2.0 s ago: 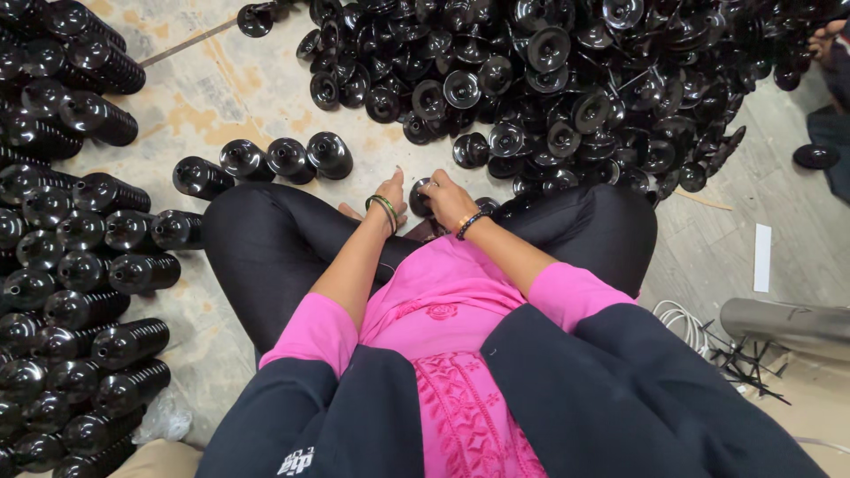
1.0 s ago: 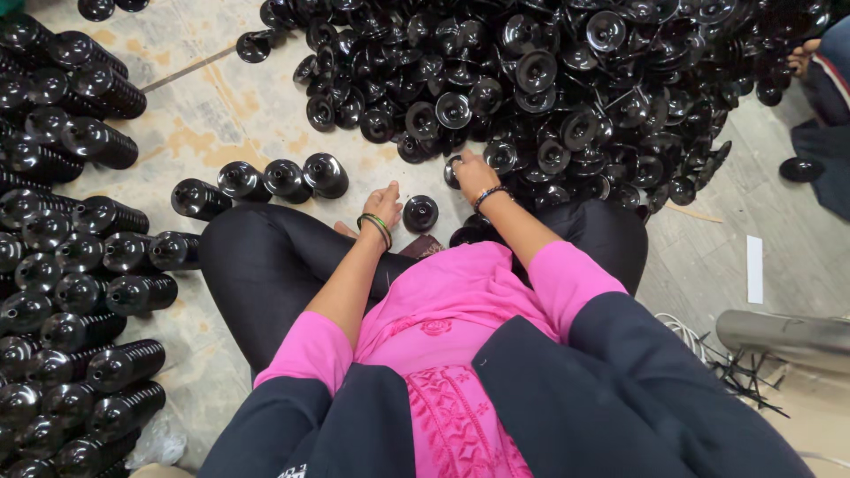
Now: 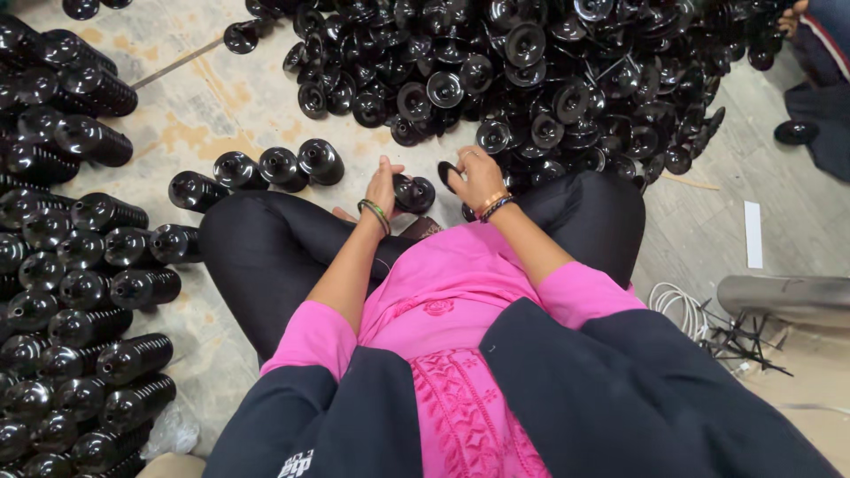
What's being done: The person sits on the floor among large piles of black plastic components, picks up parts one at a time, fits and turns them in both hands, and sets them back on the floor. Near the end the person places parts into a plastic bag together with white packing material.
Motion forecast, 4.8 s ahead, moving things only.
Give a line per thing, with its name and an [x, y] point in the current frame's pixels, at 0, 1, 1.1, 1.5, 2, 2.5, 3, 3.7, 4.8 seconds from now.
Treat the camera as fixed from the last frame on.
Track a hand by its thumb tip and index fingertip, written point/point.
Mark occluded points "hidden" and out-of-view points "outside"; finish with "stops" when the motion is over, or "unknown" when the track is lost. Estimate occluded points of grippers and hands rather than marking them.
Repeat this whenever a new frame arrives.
stack of black plastic discs: [417, 195] [417, 195] [417, 195] [417, 193] [327, 144] stops
black plastic disc with stem: [449, 177] [413, 193] [415, 192] hidden hidden hidden hidden hidden hidden
black plastic disc with stem: hidden hidden hidden hidden hidden hidden hidden [453, 169] [393, 187]
left hand: [381, 150]/[405, 163] [368, 160]/[387, 168] [368, 159]/[384, 166] [445, 220]/[447, 210] [402, 168]/[367, 158] [408, 150]/[368, 116] [414, 165]/[399, 157] [411, 162]/[421, 178] [373, 145]/[401, 159]
right hand: [441, 179]/[451, 173] [420, 200]/[411, 191] [419, 201]/[409, 191] [451, 187]/[448, 167] [445, 196]/[446, 179] [442, 194]/[442, 182] [484, 206]/[479, 188] [448, 154]/[450, 150] [488, 156]/[490, 123]

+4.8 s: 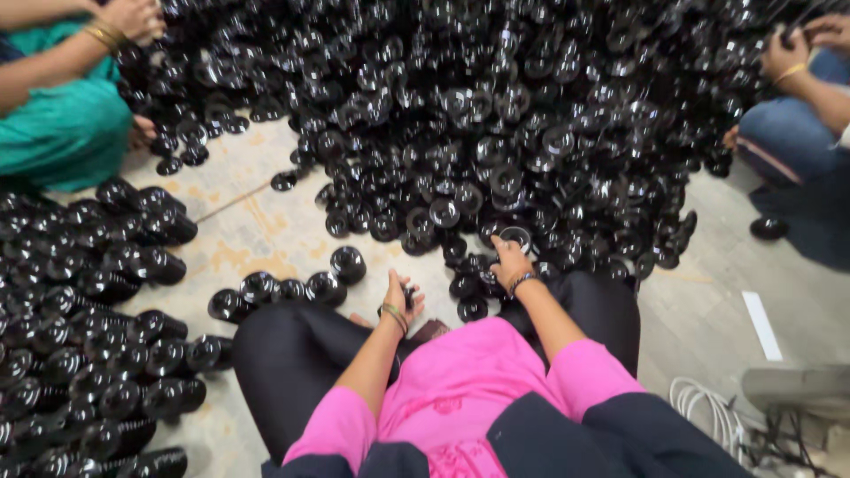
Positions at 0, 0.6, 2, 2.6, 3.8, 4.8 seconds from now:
black plastic disc with stem: [408, 295] [416, 295] [426, 305] hidden hidden hidden
left hand: [389, 260]/[414, 269] [399, 268]/[430, 271] [423, 280]/[431, 277] [365, 272]/[382, 272] [387, 267]/[413, 270] [393, 268]/[413, 280]
right hand: [492, 263]/[491, 235] [420, 300]/[418, 282] [436, 291]/[437, 281] [424, 301]/[420, 276] [437, 287]/[436, 278] [443, 291]/[439, 277]

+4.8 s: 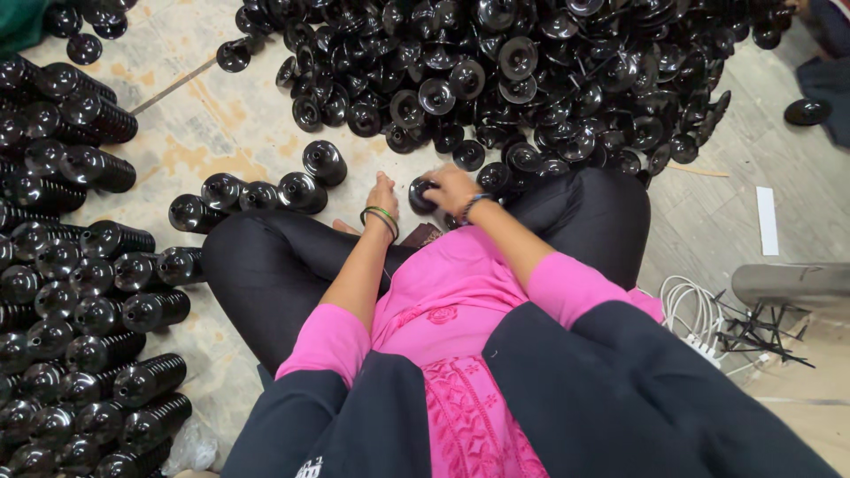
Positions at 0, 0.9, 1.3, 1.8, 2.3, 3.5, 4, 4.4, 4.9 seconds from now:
stack of black plastic discs: [422, 197] [422, 197] [422, 197] [422, 197] [421, 191] [289, 146] stops
black plastic disc with stem: [469, 155] [469, 155] [465, 152] [430, 176] hidden hidden hidden hidden hidden
black plastic disc with stem: hidden hidden hidden hidden hidden hidden hidden [412, 203] [386, 199]
left hand: [377, 163]/[400, 176] [403, 165]/[419, 172] [402, 165]/[413, 174] [397, 168]/[412, 181] [438, 219]/[437, 214] [404, 183]/[386, 177] [412, 184]/[396, 177] [416, 186]/[414, 173] [378, 175]/[377, 164]
right hand: [434, 188]/[429, 173] [428, 203]/[422, 187] [455, 159]/[446, 146] [438, 176]/[434, 170] [441, 184]/[432, 166] [414, 215]/[399, 199] [477, 189]/[469, 177] [430, 203]/[430, 185] [427, 180]/[423, 175]

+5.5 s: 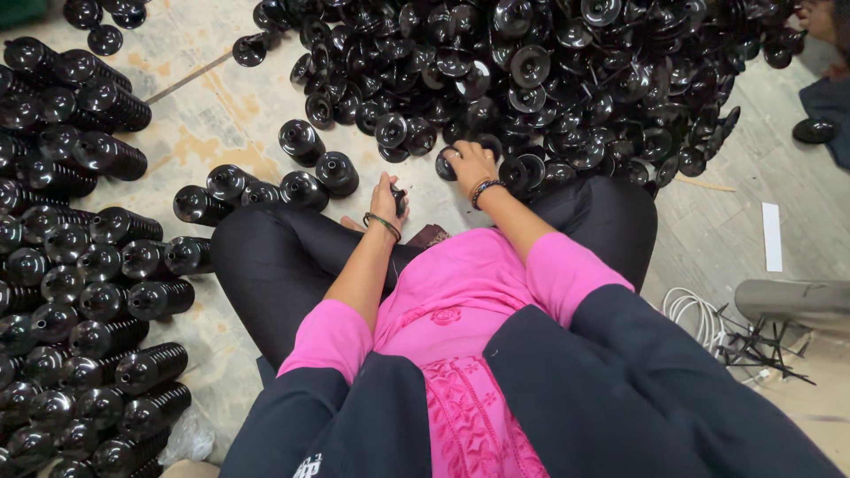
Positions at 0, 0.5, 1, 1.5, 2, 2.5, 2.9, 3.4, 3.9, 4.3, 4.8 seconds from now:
black plastic disc with stem: [398, 200] [397, 202] [406, 195] [417, 196] hidden hidden hidden hidden hidden hidden hidden
black plastic disc with stem: hidden hidden hidden [487, 161] [487, 161] [468, 159] [439, 173] [408, 197] [410, 199] [410, 201] [420, 196]
left hand: [383, 165]/[396, 172] [378, 166]/[394, 174] [390, 163]/[412, 168] [398, 165]/[427, 169] [378, 160]/[395, 170] [410, 172]/[422, 190] [407, 175]/[416, 186] [402, 168]/[414, 167] [390, 162]/[417, 162] [392, 166]/[422, 167] [395, 163]/[416, 154]
right hand: [454, 165]/[439, 150] [429, 201]/[433, 175] [464, 171]/[471, 162] [426, 198]/[426, 187] [431, 198]/[424, 192] [456, 172]/[451, 152] [438, 173]/[439, 158] [490, 171]/[501, 162] [423, 202]/[417, 190] [426, 205]/[423, 193] [436, 190]/[433, 184]

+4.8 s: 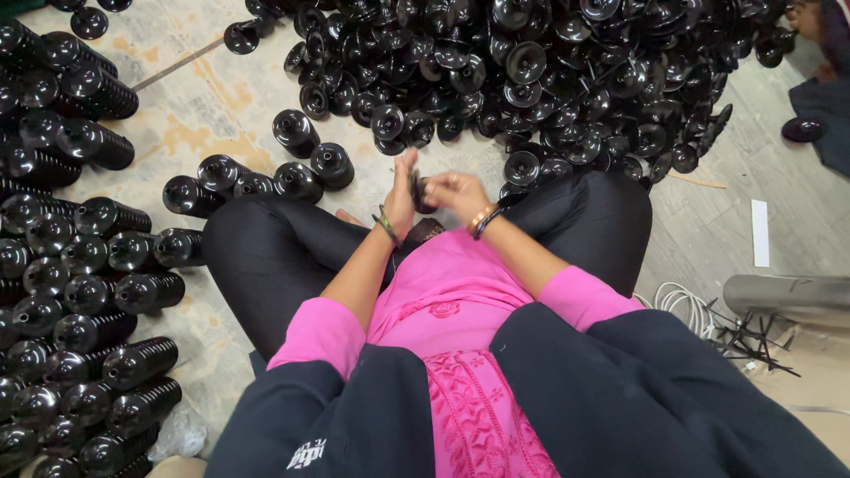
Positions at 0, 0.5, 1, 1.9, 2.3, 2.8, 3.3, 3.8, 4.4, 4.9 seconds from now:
stack of black plastic discs: [425, 198] [425, 198] [425, 198] [425, 198] [425, 198] [425, 198] [425, 198] [425, 198] [410, 184] [366, 167]
white printed packet of milk bags: hidden hidden hidden hidden hidden hidden hidden hidden [250, 263] [213, 274]
black plastic disc with stem: hidden hidden hidden [402, 192] [415, 192] [420, 192] [416, 198] [422, 184] hidden hidden
left hand: [390, 156]/[412, 147] [400, 164]/[417, 180] [418, 174]/[412, 174] [389, 158]/[424, 166] [404, 159]/[428, 159] [399, 162]/[423, 162] [400, 163]/[430, 166] [376, 157]/[396, 171] [421, 178]/[425, 191] [302, 249]/[225, 235]
right hand: [431, 184]/[428, 177] [428, 197]/[420, 190] [488, 155]/[497, 134] [412, 207]/[410, 178] [429, 189]/[424, 174] [431, 187]/[427, 184] [428, 199]/[423, 189] [434, 183]/[428, 177] [427, 180]/[436, 156] [342, 193]/[340, 176]

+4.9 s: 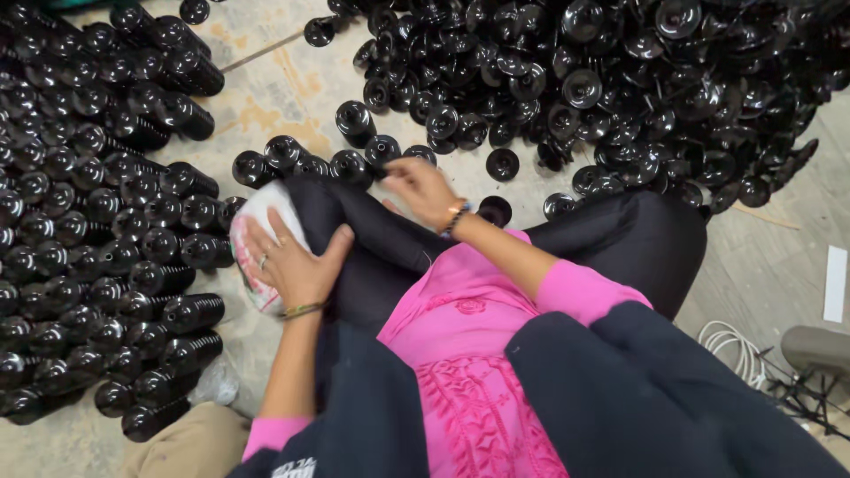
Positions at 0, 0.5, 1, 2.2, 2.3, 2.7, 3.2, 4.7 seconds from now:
white printed packet of milk bags: [266, 246] [247, 252] [455, 140] [587, 248] [593, 246] [584, 254] [586, 257] [574, 259]
left hand: [348, 232]/[282, 209] [228, 248]/[225, 243] [352, 153]/[368, 131] [560, 235]/[552, 215] [568, 232]/[554, 196] [577, 211]/[563, 197] [587, 221]/[563, 197] [543, 187]/[544, 192]
right hand: [391, 185]/[392, 169] [440, 203]/[439, 189] [576, 185]/[539, 153] [604, 274]/[612, 259] [608, 272]/[613, 269] [602, 283]/[602, 282] [589, 269]/[599, 273] [626, 254]/[635, 246]

